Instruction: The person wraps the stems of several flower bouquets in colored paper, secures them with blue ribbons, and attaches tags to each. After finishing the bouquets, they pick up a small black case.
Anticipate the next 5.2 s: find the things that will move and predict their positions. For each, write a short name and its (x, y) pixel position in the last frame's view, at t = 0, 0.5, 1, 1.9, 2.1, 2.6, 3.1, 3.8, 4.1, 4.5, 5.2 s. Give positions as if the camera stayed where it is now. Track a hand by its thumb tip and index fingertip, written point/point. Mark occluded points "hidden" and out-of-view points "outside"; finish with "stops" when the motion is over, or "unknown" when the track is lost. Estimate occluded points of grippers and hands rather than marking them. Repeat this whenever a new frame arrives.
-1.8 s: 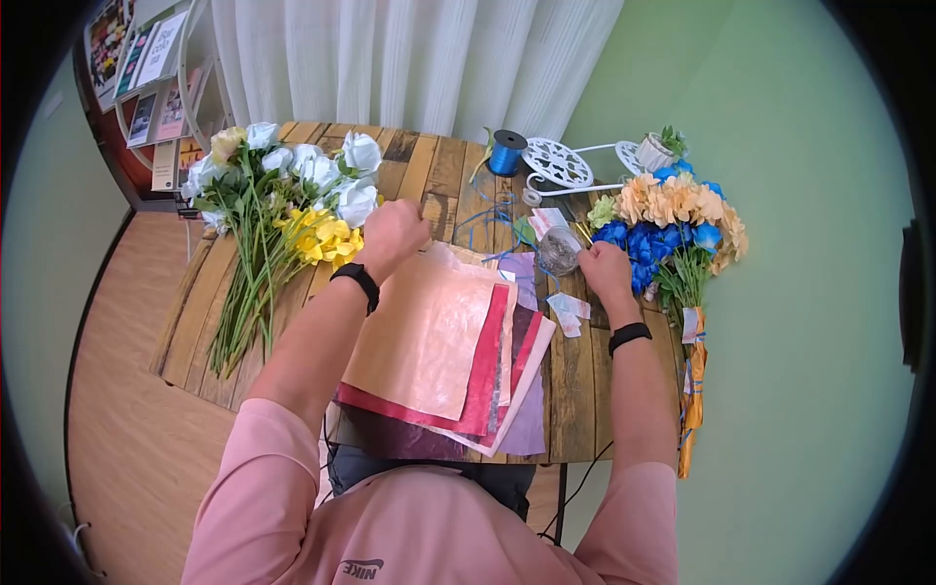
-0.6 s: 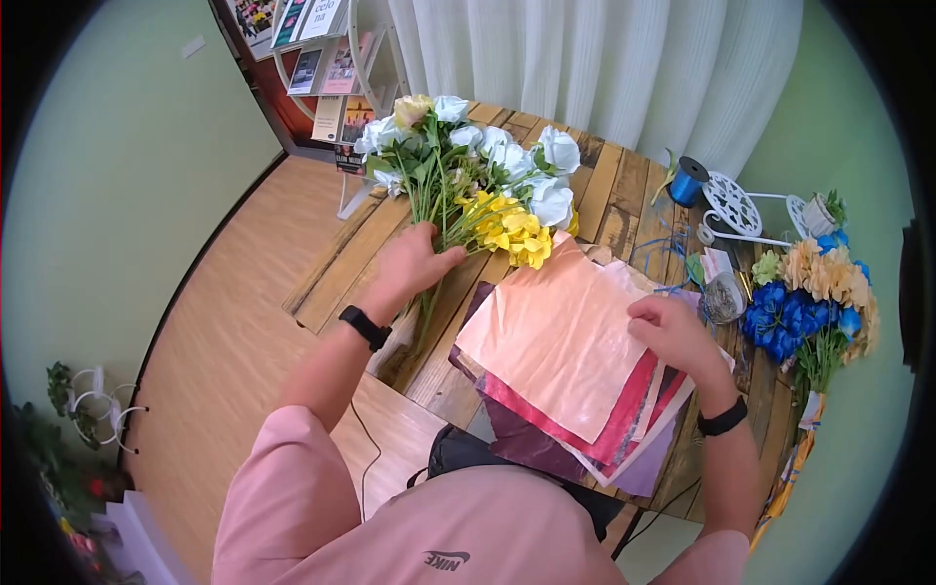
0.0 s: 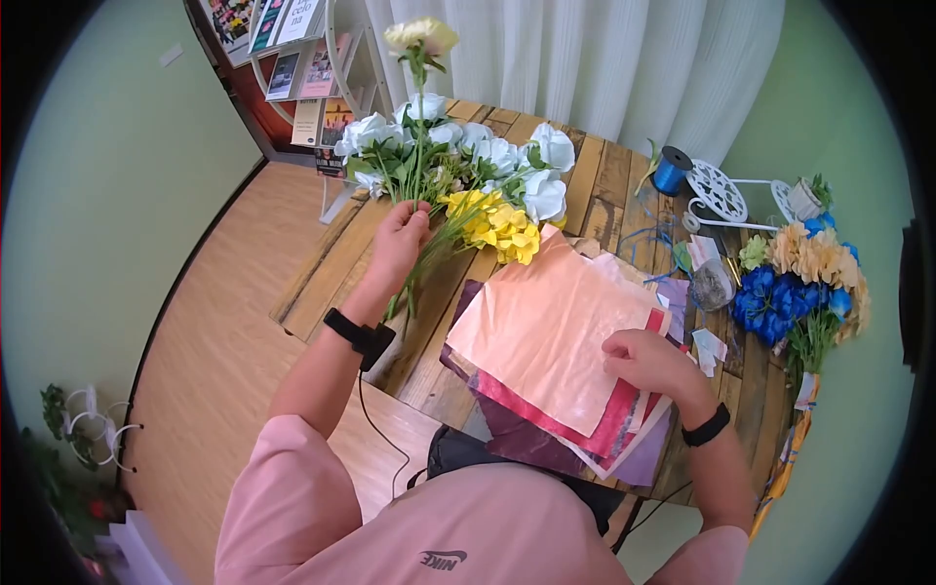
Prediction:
bunch of white roses: (465, 165) (479, 164) (635, 155) (635, 182) (628, 173) (681, 179) (701, 168) (676, 167) (652, 168) (645, 170) (639, 173)
yellow hydrangea bunch: (494, 227) (494, 227) (494, 227) (494, 227) (494, 227) (494, 227) (514, 218) (407, 153) (425, 142) (400, 128) (479, 173)
mixed daisy and sunflower bunch: hidden hidden hidden (401, 178) (401, 178) (401, 178) (401, 178) (401, 178) (422, 184) (417, 172) (406, 170)
left hand: (424, 214)/(430, 212) (440, 242)/(437, 211) (559, 291)/(564, 236) (405, 220)/(400, 213) (426, 202)/(411, 194) (590, 347)/(604, 313) (450, 273)/(449, 246) (405, 251)/(393, 232) (398, 244)/(395, 227) (393, 239)/(394, 212) (434, 276)/(409, 217)
right hand: (610, 365)/(610, 353) (592, 370)/(590, 357) (566, 261)/(545, 251) (586, 272)/(577, 278) (581, 271)/(570, 276) (623, 259)/(617, 247) (645, 264)/(643, 249) (624, 271)/(620, 256) (606, 276)/(602, 260) stops

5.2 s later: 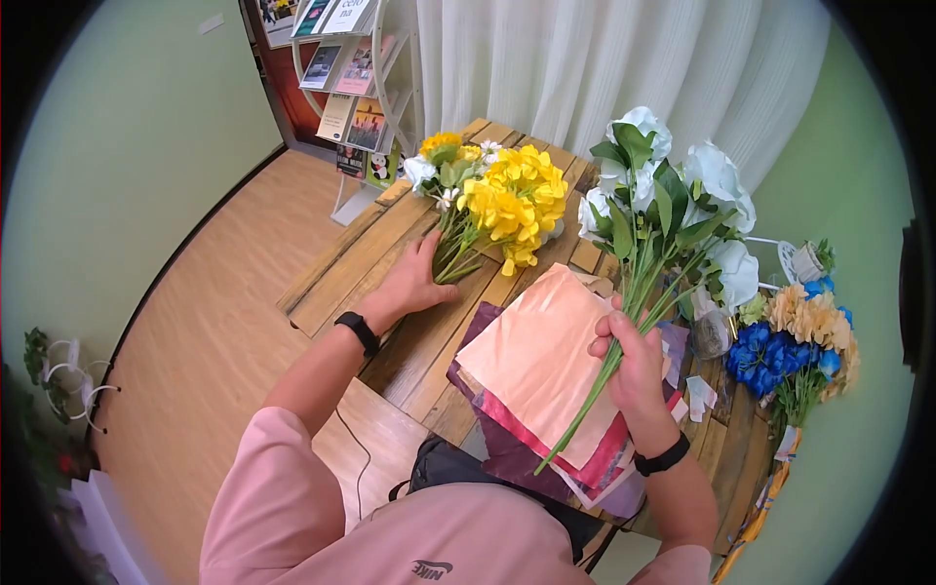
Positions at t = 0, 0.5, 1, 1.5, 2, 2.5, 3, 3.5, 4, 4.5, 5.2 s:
bunch of white roses: (661, 222) (665, 226) (664, 229) (660, 226) (664, 229) (662, 230) (683, 236) (703, 245) (706, 253) (694, 230) (671, 235)
yellow hydrangea bunch: (513, 200) (508, 198) (515, 244) (516, 260) (516, 260) (521, 231) (526, 253) stops
peach wrapping sheet: (544, 363) (544, 363) (544, 363) (544, 363) (544, 363) (544, 363) (544, 363) (544, 363) (544, 363) (544, 363) (569, 364)
left hand: (452, 292)/(436, 231) (424, 271)/(420, 252) (429, 287)/(409, 244) (433, 260)/(406, 238) (441, 263)/(429, 220) (454, 283)/(454, 273) (488, 295)/(483, 269) (639, 399)/(627, 401) (634, 407)/(622, 425) (472, 319)/(465, 302) (521, 355)/(516, 335)
right hand: (616, 316)/(613, 303) (618, 319)/(613, 306) (617, 319)/(614, 305) (613, 320)/(608, 306) (619, 315)/(616, 302) (616, 318)/(613, 304) (633, 306)/(630, 298) (661, 309)/(650, 304) (648, 343)/(639, 333) (648, 309)/(642, 310) (627, 304)/(626, 312)

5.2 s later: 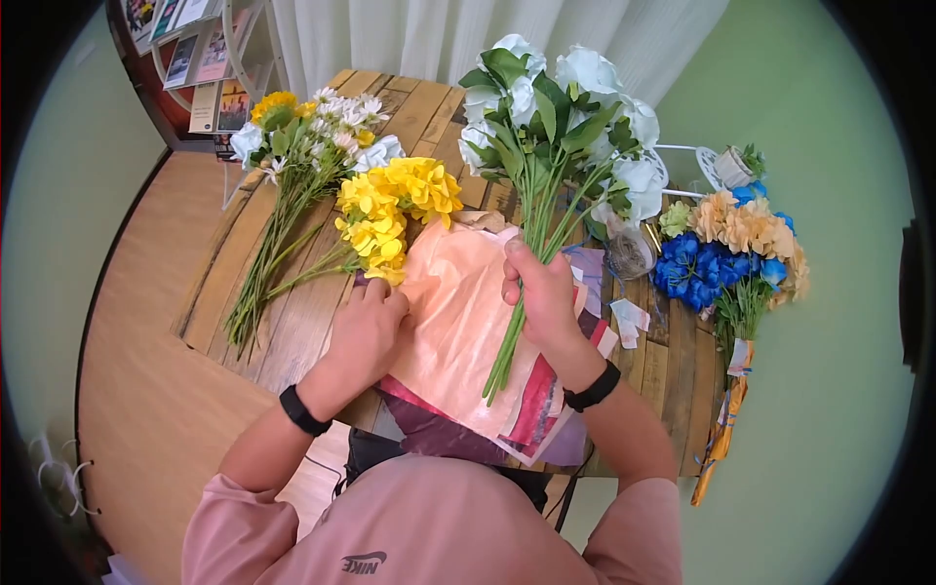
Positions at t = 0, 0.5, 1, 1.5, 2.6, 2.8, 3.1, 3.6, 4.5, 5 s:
bunch of white roses: (556, 154) (574, 158) (567, 166) (532, 191) (540, 184) (537, 197) (536, 191) (538, 189) (577, 167) (572, 180)
peach wrapping sheet: (458, 325) (487, 357) (513, 370) (522, 372) (508, 351) (507, 360) (504, 361) (483, 362) (499, 326) (518, 325)
left hand: (407, 321)/(397, 300) (445, 341)/(428, 300) (454, 348)/(449, 340) (470, 360)/(464, 339) (472, 334)/(481, 307) (476, 339)/(484, 313) (468, 337)/(478, 318) (455, 322)/(463, 311) (504, 244)/(523, 219) (448, 370)/(453, 355)
right hand: (513, 242)/(514, 251) (537, 256)/(537, 261) (524, 260)/(523, 263) (507, 271)/(507, 275) (510, 270)/(507, 274) (504, 271)/(501, 277) (505, 266)/(503, 272) (502, 276)/(505, 281) (544, 261)/(549, 274) (542, 266)/(545, 276)

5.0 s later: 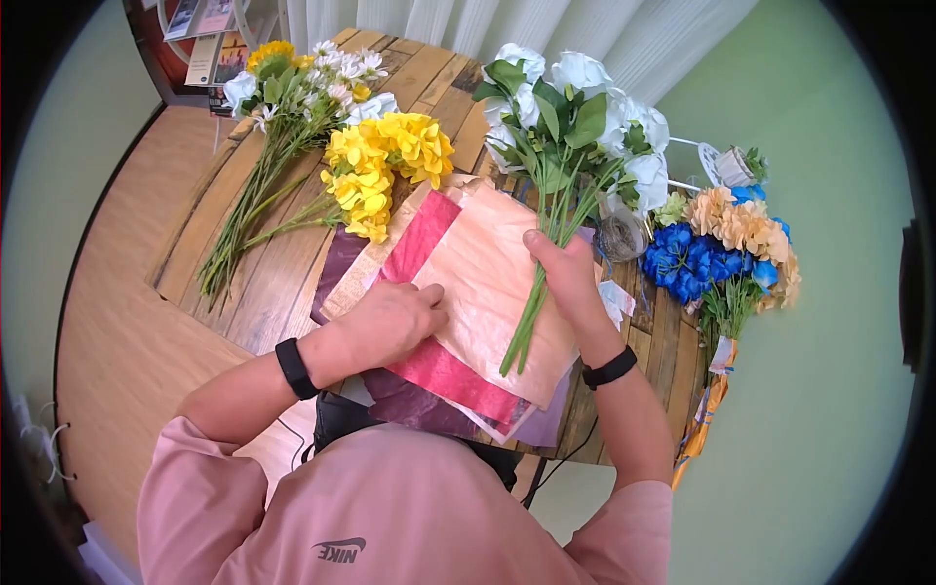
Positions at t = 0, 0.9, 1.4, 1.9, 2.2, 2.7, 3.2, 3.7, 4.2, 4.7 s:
bunch of white roses: (570, 149) (544, 140) (527, 158) (535, 163) stops
peach wrapping sheet: (500, 292) (504, 309) (511, 335) (515, 337) (516, 341) (506, 320) (510, 331) (511, 333) (528, 325) (524, 331)
left hand: (423, 334)/(430, 318) (449, 307)/(466, 267) (496, 312)/(494, 293) (511, 293)/(498, 264) (540, 303)/(509, 256) (466, 306)/(475, 274) (516, 281)/(499, 267) (512, 298)/(506, 250) (508, 299)/(509, 256) (505, 279)/(496, 258)
right hand: (531, 233)/(532, 245) (509, 224)/(515, 243) (486, 234)/(498, 250) (512, 235)/(503, 230) (499, 243)/(493, 245) (506, 240)/(507, 244) (513, 242)/(502, 233) (516, 232)/(504, 246) (550, 264)/(545, 240) (538, 245)/(541, 212)

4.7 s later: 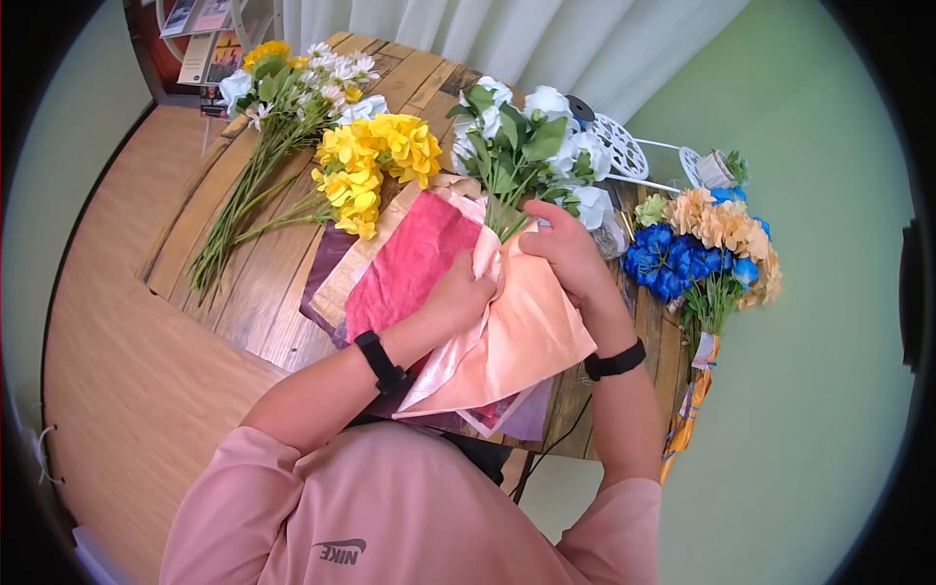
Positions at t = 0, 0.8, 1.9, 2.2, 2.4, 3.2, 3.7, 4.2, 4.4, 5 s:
peach wrapping sheet: (509, 325) (515, 315) (506, 322) (514, 317) (517, 319) (518, 321) (514, 318) (499, 287) (449, 291) (434, 276)
left hand: (491, 275)/(482, 256) (500, 271)/(511, 267) (495, 283)/(508, 269) (496, 289)/(517, 263) (497, 288)/(515, 262) (502, 342)/(516, 314) (481, 274)/(522, 297) (487, 368)/(489, 327) (409, 333)/(420, 315) (409, 358)/(424, 362)
right hand: (523, 240)/(525, 210) (554, 212)/(524, 225) (525, 252)/(517, 240) (528, 274)/(510, 253) (541, 286)/(530, 253) (513, 272)/(493, 244) (514, 264)/(497, 248) (501, 230)/(488, 229) (502, 215)/(489, 214) (501, 201)/(486, 200)

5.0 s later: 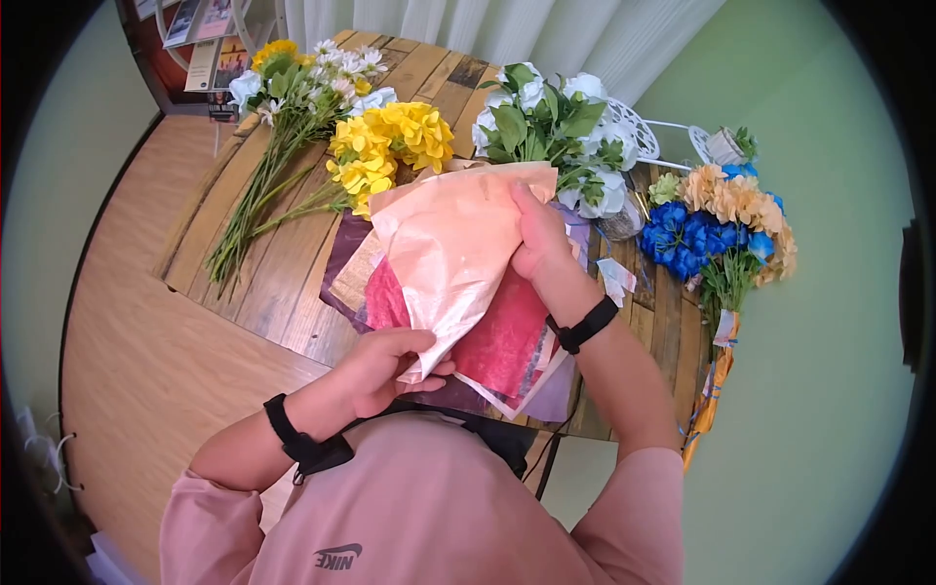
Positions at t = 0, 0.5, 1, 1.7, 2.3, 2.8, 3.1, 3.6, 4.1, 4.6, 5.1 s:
bunch of white roses: (548, 149) (539, 148) (533, 146) (533, 143) (536, 141) (533, 140) (533, 142) (530, 145) (524, 147) (521, 140) (520, 140)
peach wrapping sheet: (453, 256) (467, 284) (457, 289) (458, 299) (461, 302) (459, 309) (460, 308) (469, 303) (475, 312) (493, 316) (499, 315)
left hand: (431, 337)/(446, 341) (485, 244)/(456, 206) (463, 200)/(467, 217) (519, 198)/(508, 196) (525, 200)/(528, 198) (524, 205)/(502, 201) (514, 192)/(491, 201) (497, 204)/(485, 191) (474, 233)/(480, 245) (505, 243)/(496, 251) (501, 232)/(504, 236)
right hand: (515, 181)/(500, 181) (505, 188)/(493, 192) (508, 199)/(490, 204) (491, 224)/(481, 218) (489, 228)/(486, 213) (486, 227)/(483, 213) (491, 225)/(487, 212) (523, 208)/(494, 211) (522, 201)/(495, 203) (528, 194)/(496, 199) (527, 193)/(502, 204)

